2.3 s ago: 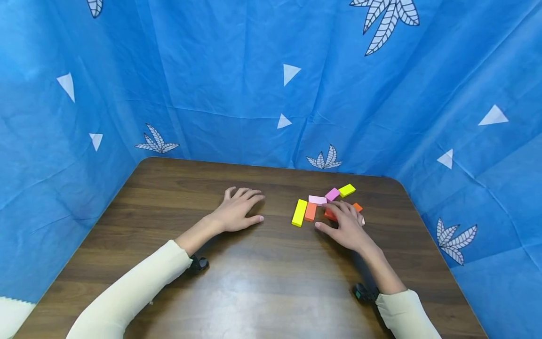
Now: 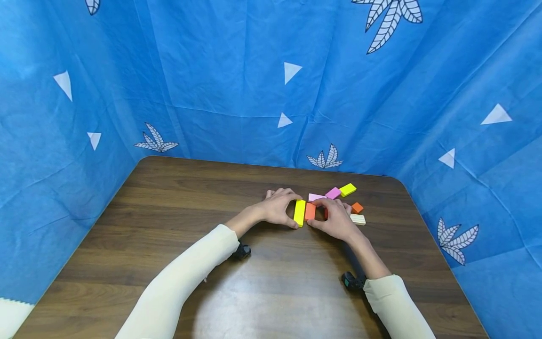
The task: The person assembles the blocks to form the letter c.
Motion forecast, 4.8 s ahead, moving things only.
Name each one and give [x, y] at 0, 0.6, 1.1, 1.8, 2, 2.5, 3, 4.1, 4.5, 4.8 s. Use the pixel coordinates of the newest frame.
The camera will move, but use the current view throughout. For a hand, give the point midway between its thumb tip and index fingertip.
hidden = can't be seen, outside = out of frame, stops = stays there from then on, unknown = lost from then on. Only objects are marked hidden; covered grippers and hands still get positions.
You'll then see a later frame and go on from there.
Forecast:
long yellow block: [299, 213] [286, 213] [265, 211] [239, 208] [234, 207] [230, 208] stops
orange block: [310, 212] [308, 212] [302, 210] [296, 204] [294, 203] [289, 201] [283, 201] [273, 200] [269, 199] [267, 198]
left hand: [301, 214] [287, 213] [265, 212] [239, 208] [233, 208] [228, 209] stops
right hand: [311, 214] [310, 213] [304, 212] [298, 207] [295, 206] [290, 203] [284, 202] [274, 201] [269, 200] [267, 199]

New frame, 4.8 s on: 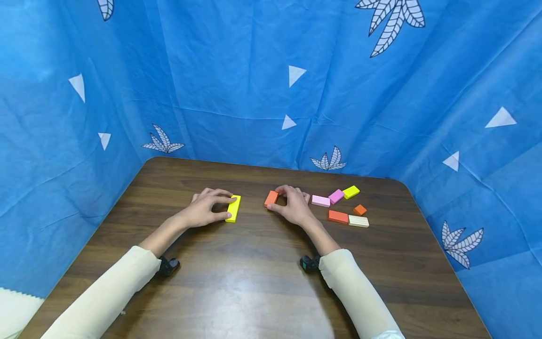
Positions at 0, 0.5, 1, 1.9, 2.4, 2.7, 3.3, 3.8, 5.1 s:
orange block: [271, 199] [267, 197] [264, 195] [258, 192] [255, 191] [254, 189] [251, 189] stops
right hand: [271, 199] [266, 198] [263, 194] [257, 191] [253, 190] [252, 189] [253, 187] [249, 187] [255, 188]

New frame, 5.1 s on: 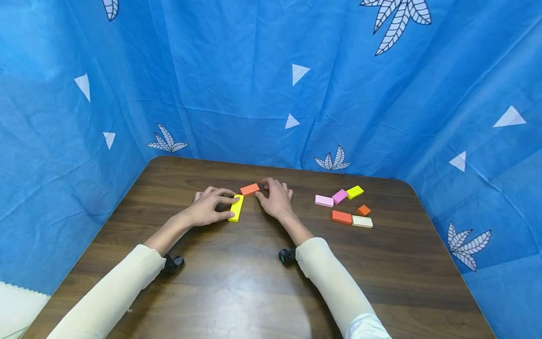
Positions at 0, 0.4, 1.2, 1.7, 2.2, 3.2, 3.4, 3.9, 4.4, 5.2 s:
light pink block: [324, 201] [324, 201] [325, 200] [325, 200] [325, 200] [325, 198] [325, 198] [322, 197] [318, 196] [307, 192]
right hand: [258, 188] [286, 192] [329, 200] [330, 202] [328, 202] [328, 201] [328, 200] [325, 199] [321, 198] [309, 194]

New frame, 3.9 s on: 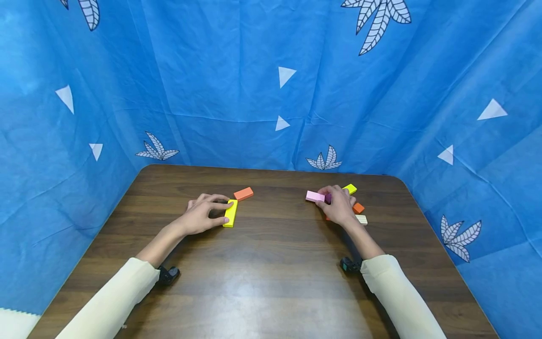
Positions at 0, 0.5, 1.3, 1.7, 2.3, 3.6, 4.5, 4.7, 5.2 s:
light pink block: [315, 197] [310, 196] [300, 193] [295, 194] [287, 193] [273, 192] [264, 190] stops
right hand: [318, 199] [314, 198] [302, 195] [297, 195] [289, 194] [275, 193] [266, 191] stops

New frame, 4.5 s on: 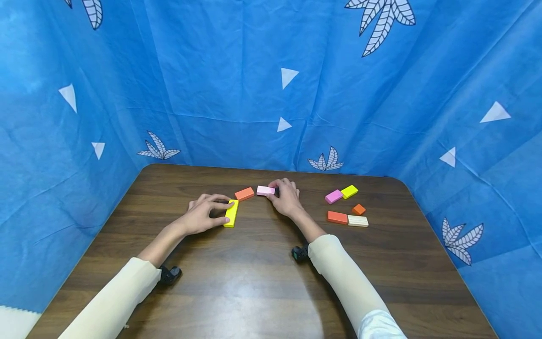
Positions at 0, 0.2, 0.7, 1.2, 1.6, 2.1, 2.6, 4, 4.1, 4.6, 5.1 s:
right hand: [267, 192] [266, 192] [265, 191] [263, 192] [264, 190] [272, 189] [280, 192] [317, 209] [321, 210] [337, 215] [343, 217]

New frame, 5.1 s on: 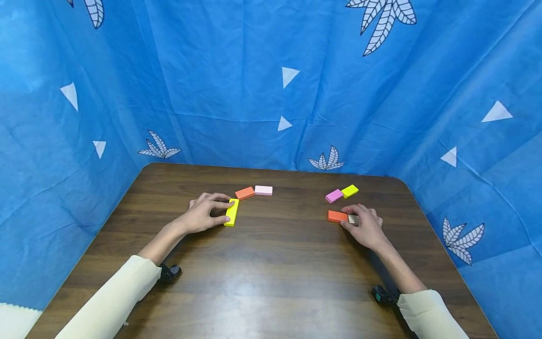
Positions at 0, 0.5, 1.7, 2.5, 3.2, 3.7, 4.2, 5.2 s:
red-orange block: [338, 217] [336, 216] [329, 212] [324, 212] [321, 209] [317, 209] [310, 207] [298, 200]
right hand: [343, 217] [342, 219] [336, 215] [331, 215] [326, 212] [321, 212] [315, 209] [303, 202]

